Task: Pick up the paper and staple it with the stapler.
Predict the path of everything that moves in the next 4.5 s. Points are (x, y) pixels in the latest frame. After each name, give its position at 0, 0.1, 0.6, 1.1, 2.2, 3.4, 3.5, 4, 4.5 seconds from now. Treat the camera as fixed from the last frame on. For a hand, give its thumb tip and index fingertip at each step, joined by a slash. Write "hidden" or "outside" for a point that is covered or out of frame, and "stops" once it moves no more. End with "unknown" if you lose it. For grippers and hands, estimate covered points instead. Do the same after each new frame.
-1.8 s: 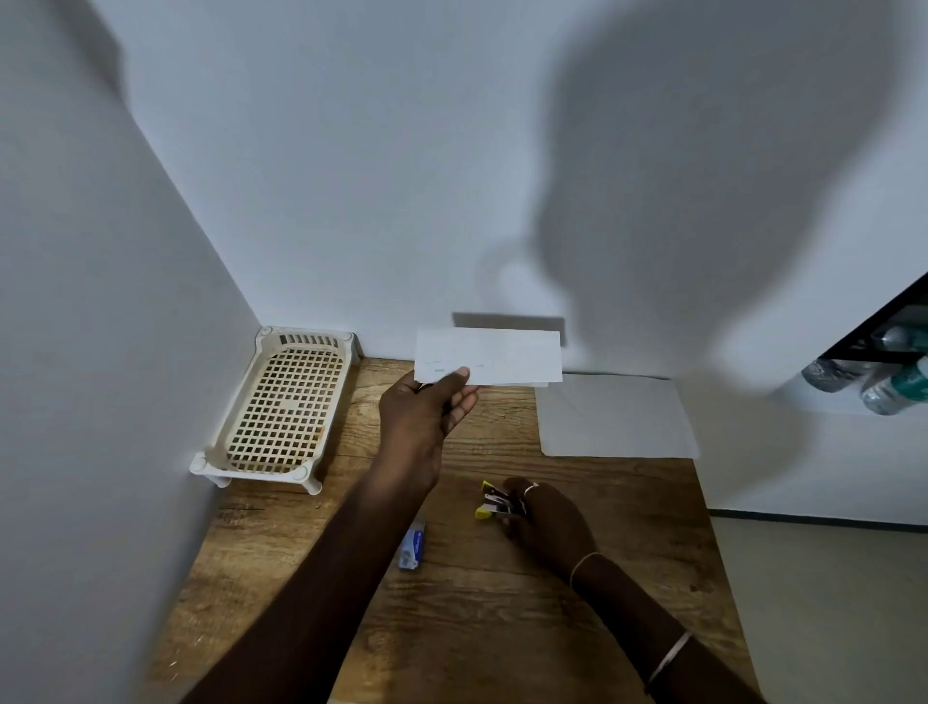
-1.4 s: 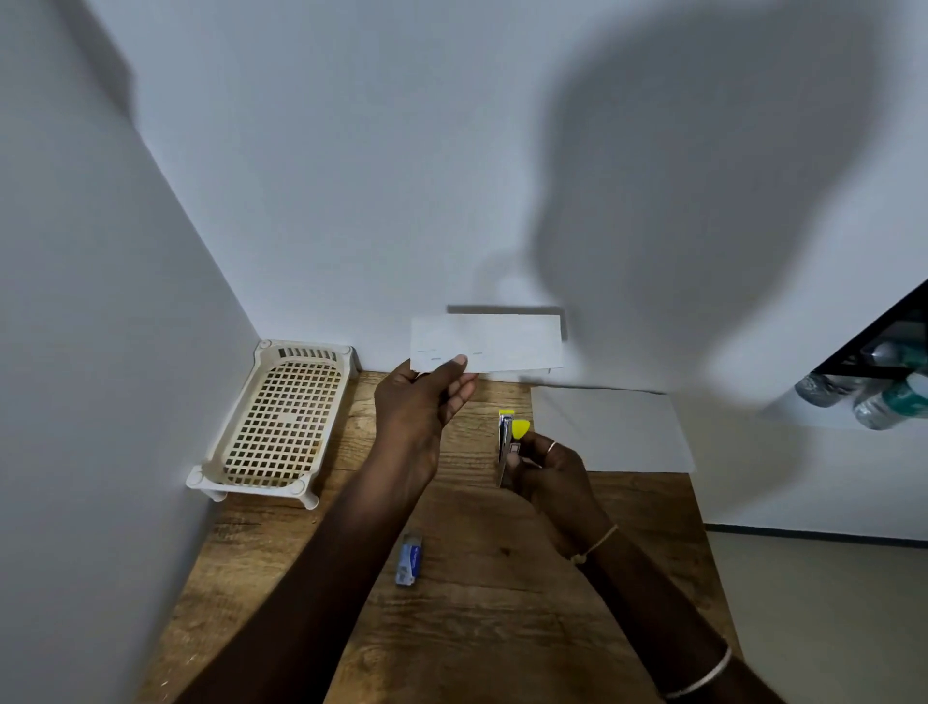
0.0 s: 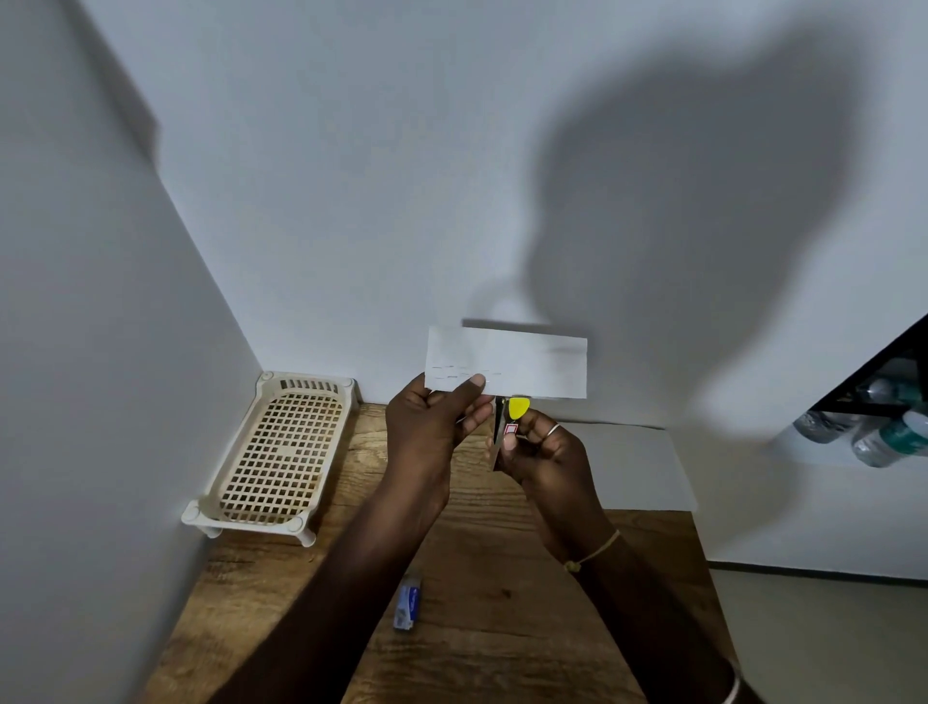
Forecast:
small folded white paper: (506, 363) (507, 364) (506, 369) (514, 376) (526, 407) (535, 422) (530, 421) (525, 428) (519, 425)
yellow-tipped metal stapler: (508, 430) (507, 431) (504, 426) (512, 426) (523, 457) (528, 468) (525, 467) (532, 471) (536, 484)
left hand: (482, 383)/(468, 389) (480, 385)/(471, 388) (479, 387)/(474, 389) (486, 397)/(482, 393) (523, 423)/(466, 381) (521, 430)/(501, 405) (509, 425)/(501, 405) (509, 426)/(504, 415) (502, 427)/(492, 408)
right hand: (507, 439)/(499, 416) (505, 437)/(499, 414) (502, 428)/(493, 408) (506, 428)/(494, 415) (517, 459)/(515, 456) (522, 470)/(513, 465) (522, 472)/(512, 461) (521, 483)/(528, 469) (525, 493)/(533, 483)

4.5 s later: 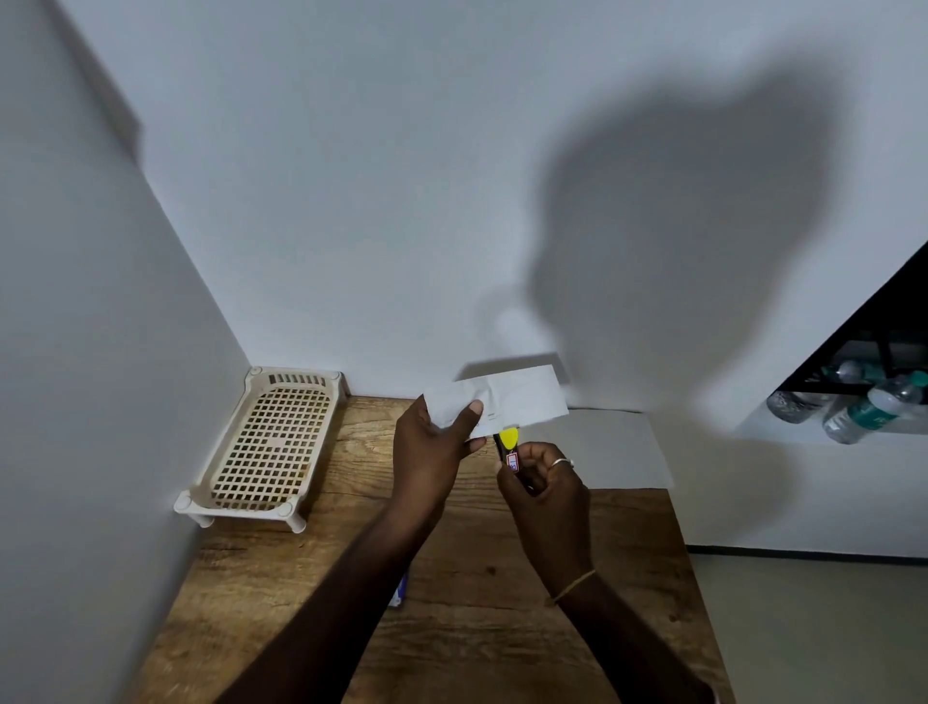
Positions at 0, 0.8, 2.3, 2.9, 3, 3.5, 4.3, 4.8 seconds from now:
small folded white paper: (494, 402) (497, 422) (493, 387) (482, 402) (478, 414) (468, 463) (466, 476) (467, 473)
yellow-tipped metal stapler: (510, 456) (515, 539) (520, 551) stops
left hand: (478, 404)/(469, 388) (478, 421)/(470, 407) (471, 384)/(469, 370) (434, 401)/(434, 408) (433, 414)/(434, 421) (431, 462)/(423, 464) (433, 473)/(413, 466) (463, 520)/(454, 482)
right hand: (502, 467)/(509, 456) (522, 541)/(510, 527) (553, 389)/(551, 384) (537, 409)/(538, 410) (530, 421)/(531, 425) (510, 465)/(514, 471) (504, 474)/(515, 484) (471, 512)/(476, 485)

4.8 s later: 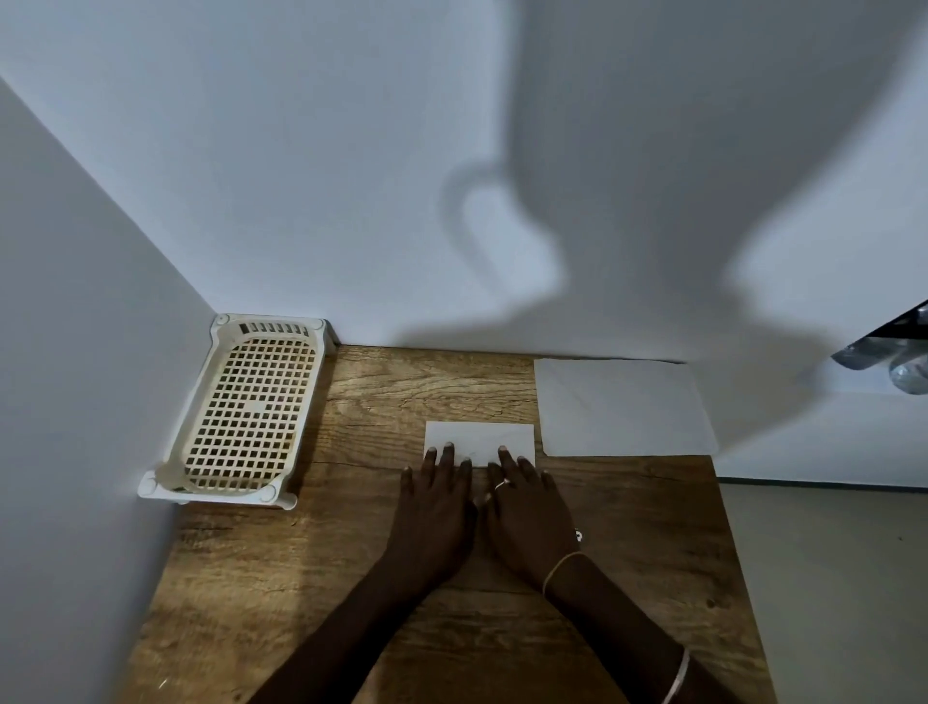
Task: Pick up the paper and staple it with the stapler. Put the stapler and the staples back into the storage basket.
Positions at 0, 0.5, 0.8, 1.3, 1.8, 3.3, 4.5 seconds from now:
small folded white paper: (480, 443) (483, 404) (482, 374) (481, 367) stops
left hand: (476, 498)/(465, 452) (473, 457)/(465, 418) (470, 420)/(463, 387) (470, 415)/(463, 379) (447, 425)/(458, 394) (414, 600)/(397, 535) (413, 600)/(390, 518)
right hand: (486, 492)/(491, 456) (486, 448)/(495, 418) (486, 416)/(492, 387) (492, 407)/(495, 380) (494, 418)/(495, 388) (416, 549)/(409, 536) (415, 551)/(402, 546)

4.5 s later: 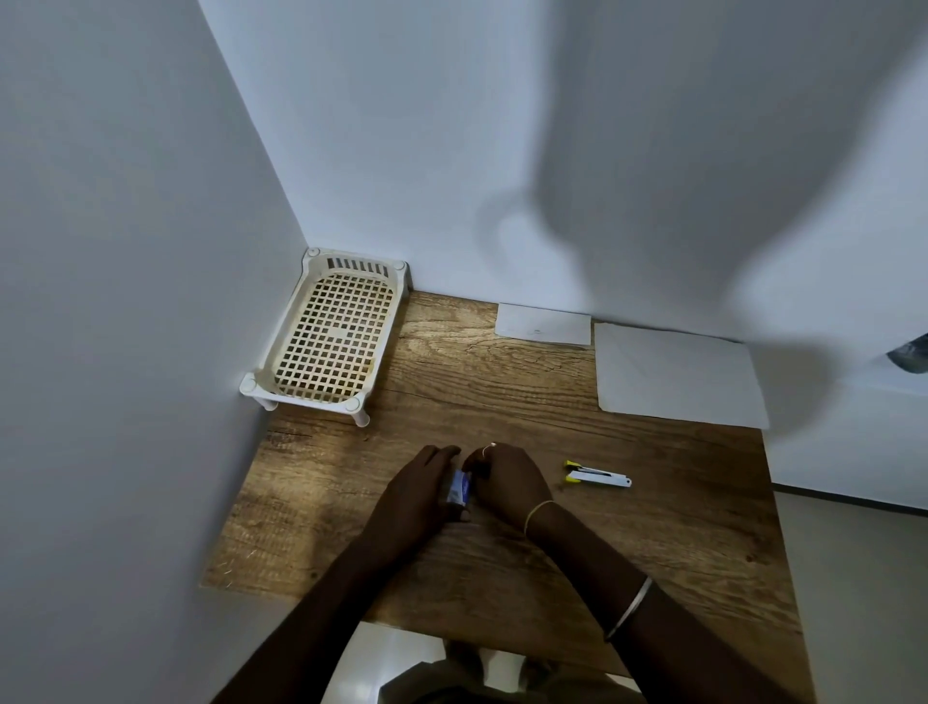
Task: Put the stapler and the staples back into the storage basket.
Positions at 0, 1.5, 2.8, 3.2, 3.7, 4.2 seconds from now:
yellow-tipped metal stapler: (597, 475) hidden hidden hidden (339, 273) (352, 274)
small blue staple box: (458, 489) (592, 477) (367, 301) (349, 276) (343, 262) (331, 336)
left hand: (475, 514)/(456, 444) (584, 482)/(604, 440) (358, 324)/(353, 295) (342, 294)/(343, 277) (322, 319)/(328, 285) (299, 373)/(308, 353)
right hand: (477, 474)/(464, 470) (601, 480)/(595, 458) (379, 314)/(381, 304) (361, 287)/(360, 279) (355, 276)/(354, 268) (331, 347)/(346, 339)

